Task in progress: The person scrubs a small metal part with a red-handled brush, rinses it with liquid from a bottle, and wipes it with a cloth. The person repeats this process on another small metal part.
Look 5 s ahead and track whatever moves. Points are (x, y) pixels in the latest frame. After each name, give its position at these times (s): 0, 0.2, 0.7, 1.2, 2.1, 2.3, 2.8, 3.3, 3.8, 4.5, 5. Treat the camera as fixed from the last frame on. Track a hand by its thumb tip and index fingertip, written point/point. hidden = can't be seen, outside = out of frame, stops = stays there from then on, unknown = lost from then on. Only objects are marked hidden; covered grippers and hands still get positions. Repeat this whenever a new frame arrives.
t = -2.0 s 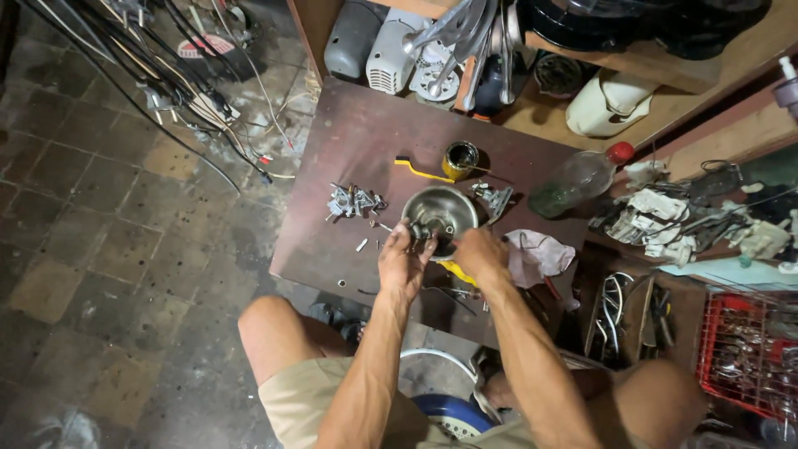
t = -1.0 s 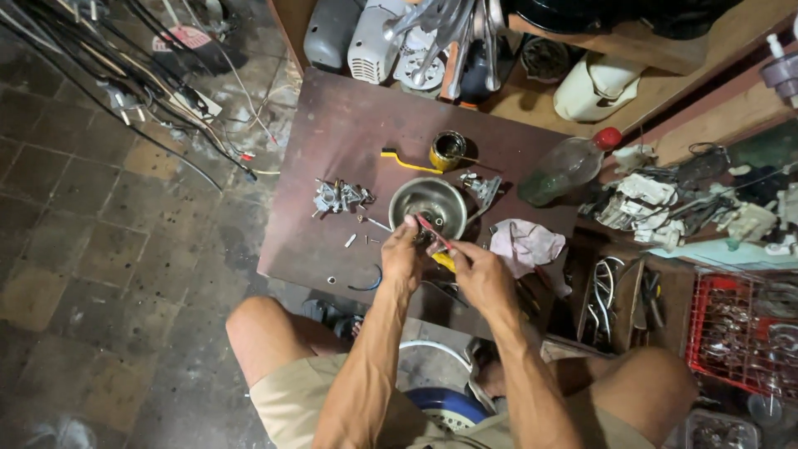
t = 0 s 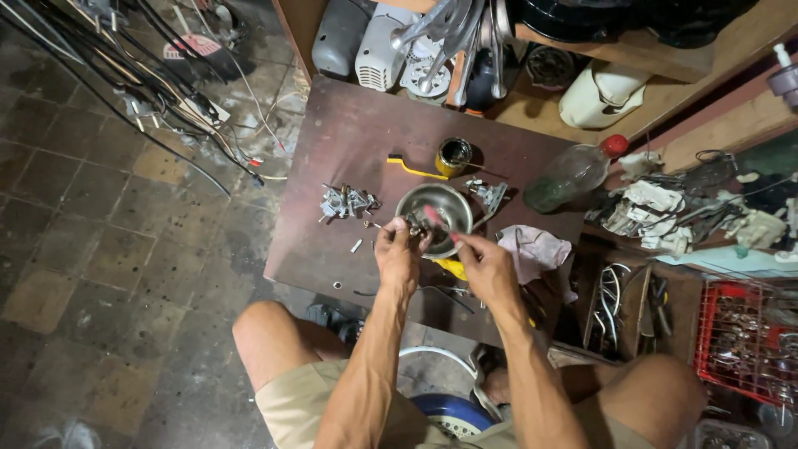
small grey metal valve body: (416, 227) (413, 232) (417, 240) (420, 241) (427, 248) (431, 246) (424, 239) (420, 236) (426, 233) (420, 230) (419, 232)
red-handled brush: (445, 228) (445, 225) (436, 246) (437, 248) (444, 243) (447, 241) (457, 225) (446, 237) (465, 220) (444, 239) (451, 227)
left hand: (398, 216)/(402, 219) (398, 216)/(402, 226) (405, 224)/(411, 230) (411, 225)/(418, 233) (412, 231)/(426, 235) (418, 234)/(430, 238) (418, 235)/(432, 226) (423, 237)/(427, 226) (420, 230)/(422, 225) (412, 216)/(418, 220) (410, 217)/(416, 221)
right hand: (457, 249)/(451, 239) (456, 243)/(460, 241) (453, 265)/(447, 256) (449, 260)/(445, 252) (462, 261)/(455, 253) (466, 256)/(461, 248) (465, 240)/(461, 240) (465, 254)/(458, 250) (477, 242)/(475, 236) (456, 254)/(454, 247) (462, 245)/(459, 241)

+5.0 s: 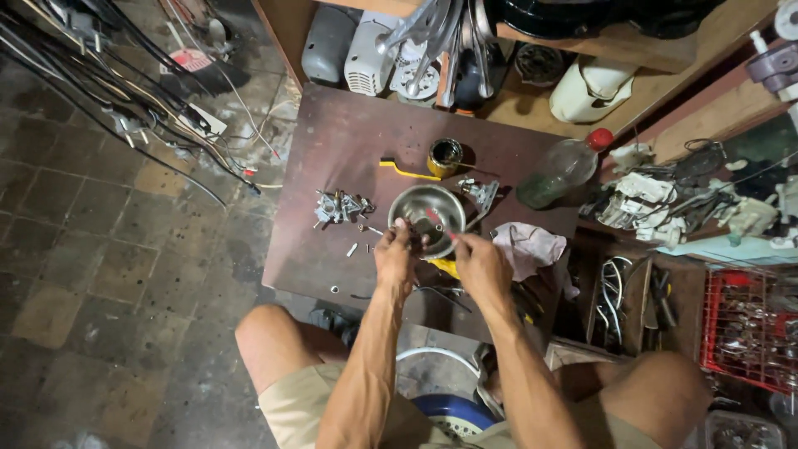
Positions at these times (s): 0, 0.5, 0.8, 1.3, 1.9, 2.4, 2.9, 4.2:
small grey metal valve body: (411, 233) (405, 232) (409, 229) (407, 235) (410, 234) (404, 228) (424, 230) (437, 216)
red-handled brush: (443, 227) (434, 236) (423, 234) (433, 241) (435, 240) (441, 235) (436, 242) (440, 253)
left hand: (402, 219)/(408, 222) (390, 215)/(401, 228) (394, 223)/(407, 232) (408, 228)/(411, 230) (407, 228)/(412, 223) (394, 226)/(398, 219) (414, 231)/(420, 219) (443, 226)/(432, 206)
right hand: (454, 245)/(451, 240) (442, 247)/(451, 249) (450, 253)/(444, 248) (446, 255)/(444, 249) (455, 250)/(450, 244) (462, 246)/(458, 235) (466, 245)/(469, 226) (512, 303)/(510, 292)

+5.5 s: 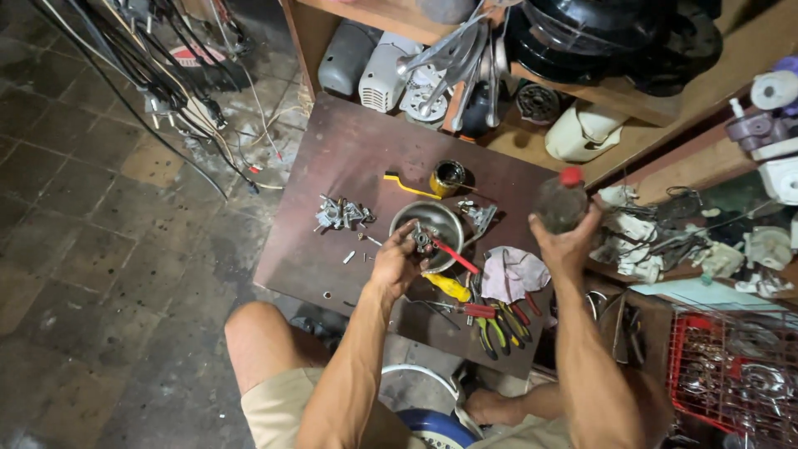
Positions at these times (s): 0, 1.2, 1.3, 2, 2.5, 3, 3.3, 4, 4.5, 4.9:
small grey metal valve body: (421, 238) (427, 241) (429, 237) (427, 240) (429, 234) (430, 239) (427, 239) (461, 200) (445, 208) (434, 228)
clear plastic bottle with red cap: (561, 206) (548, 240) (551, 241) (548, 239) (550, 230) (542, 230) (541, 234) (537, 245) (561, 241) (566, 214)
left hand: (412, 241)/(412, 224) (430, 235)/(415, 227) (433, 237)/(429, 232) (430, 228)/(428, 236) (437, 241)/(437, 228) (437, 252)/(443, 238) (438, 247)/(441, 236) (465, 213)/(466, 193) (450, 219)/(448, 207) (434, 242)/(435, 224)
right hand: (525, 220)/(583, 198) (532, 248)/(512, 224) (525, 246)/(513, 223) (518, 250)/(505, 226) (533, 233)/(513, 213) (525, 235)/(503, 215) (527, 262)/(508, 215) (510, 267)/(558, 235) (526, 261)/(585, 238) (530, 223)/(592, 213)

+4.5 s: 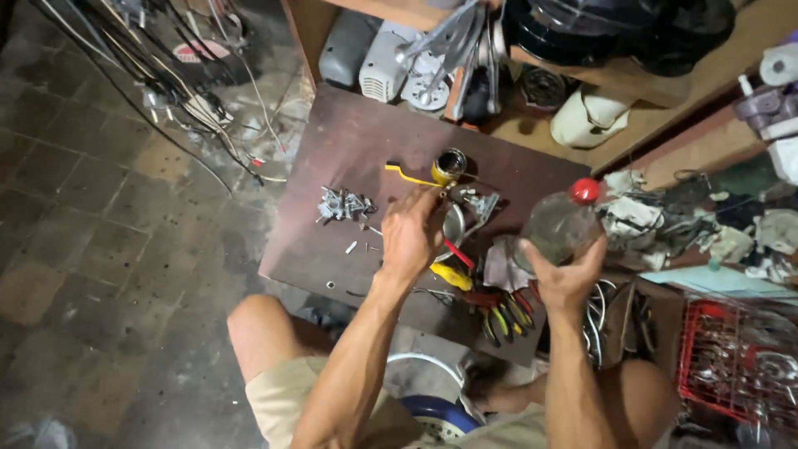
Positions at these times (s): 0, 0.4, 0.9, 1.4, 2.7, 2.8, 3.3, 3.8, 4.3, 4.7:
small grey metal valve body: (441, 196) (433, 217) (425, 223) (423, 221) (405, 314) (407, 320) (400, 326) (392, 333) (379, 330) (420, 340)
clear plastic bottle with red cap: (560, 227) (568, 200) (567, 199) (556, 209) stops
pale pink cloth: (505, 266) (505, 266) (505, 266) (516, 257) (424, 345) (432, 348) (418, 358) (404, 360) (400, 349) (432, 347)
left hand: (446, 207)/(445, 195) (434, 231)/(435, 213) (429, 235)/(424, 225) (422, 223)/(421, 218) (403, 302)/(403, 293) (403, 307)/(406, 294) (401, 308)/(430, 332) (364, 307)/(405, 309) (358, 313)/(394, 297) (403, 335)/(422, 307)
right hand: (525, 248)/(585, 224) (531, 210)/(595, 199) (528, 221)/(577, 213) (523, 261)/(527, 253) (423, 316)/(427, 311) (432, 313)/(434, 309) (423, 331)/(428, 330) (405, 335)/(416, 334) (424, 330)/(417, 311) (437, 320)/(425, 333)

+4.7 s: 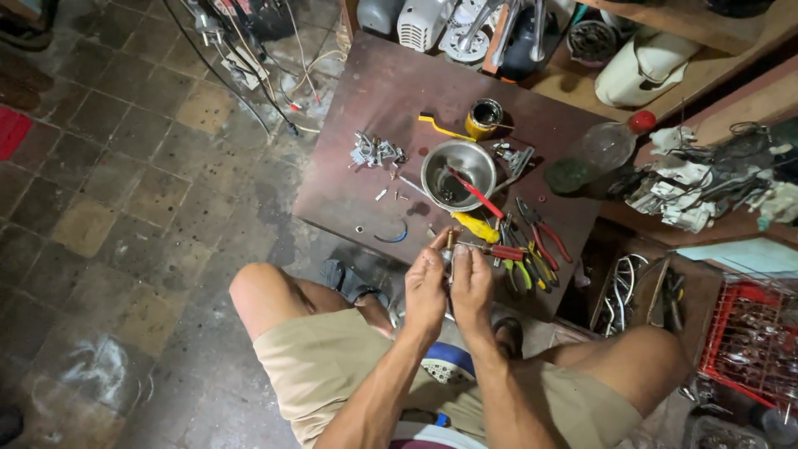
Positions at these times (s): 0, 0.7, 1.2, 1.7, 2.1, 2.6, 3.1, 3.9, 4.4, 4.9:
small grey metal valve body: (448, 256) (416, 258) (426, 263) (437, 268) (422, 269) (403, 215) (385, 163) (412, 145) (328, 97) hidden
pale pink cloth: (460, 256) (433, 272) (432, 269) (446, 253) (483, 272) (452, 278) (448, 286) (447, 287) (449, 287) (448, 280)
left hand: (432, 247)/(451, 227) (395, 232)/(430, 232) (397, 236)/(438, 252) (412, 255)/(445, 282) (439, 287)/(432, 234) (446, 304)/(433, 311) (420, 168)/(380, 124) (448, 155)/(410, 107) (377, 101)/(294, 52) unknown
right hand: (464, 245)/(451, 258) (443, 259)/(435, 247) (437, 254)/(435, 255) (446, 245)/(446, 244) (488, 269)/(491, 283) (452, 271)/(450, 256) (455, 276)/(450, 269) (454, 277)/(448, 273) (455, 275)/(450, 274) (452, 270)/(451, 264)

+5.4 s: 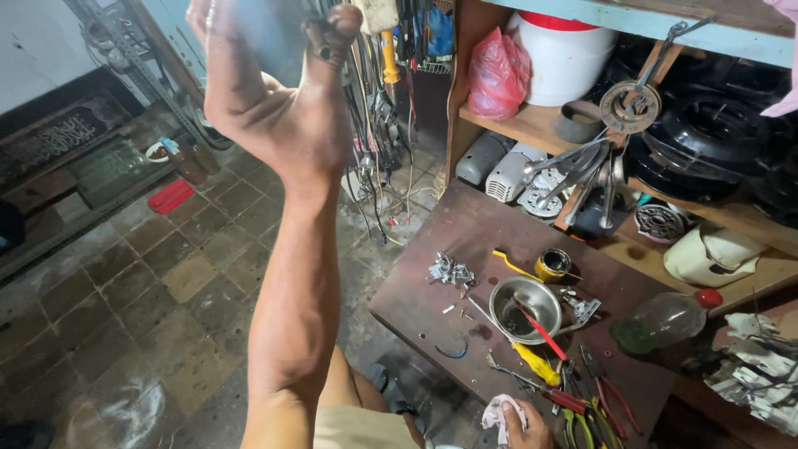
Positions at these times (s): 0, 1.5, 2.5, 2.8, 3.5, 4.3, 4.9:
small grey metal valve body: (320, 37) (502, 358) (501, 418) (452, 382) (414, 364) (466, 335) (496, 361)
pale pink cloth: (503, 415) (513, 381) (533, 409) (584, 384) (609, 382) stops
small brass valve plug: (466, 289) (466, 289) (466, 289) (466, 289) (476, 304) (492, 324) (503, 353)
left hand: (347, 7)/outside (507, 352)/(506, 338) (513, 397)/(515, 412) (441, 364)/(453, 373) (402, 353)/(414, 354) (454, 332)/(466, 338) (485, 353)/(495, 349)
right hand: (508, 401)/(507, 404) (523, 364)/(510, 369) (544, 408)/(537, 403) (584, 368)/(594, 367) (465, 298)/(461, 293) (501, 331)/(501, 325) (513, 358)/(511, 355)

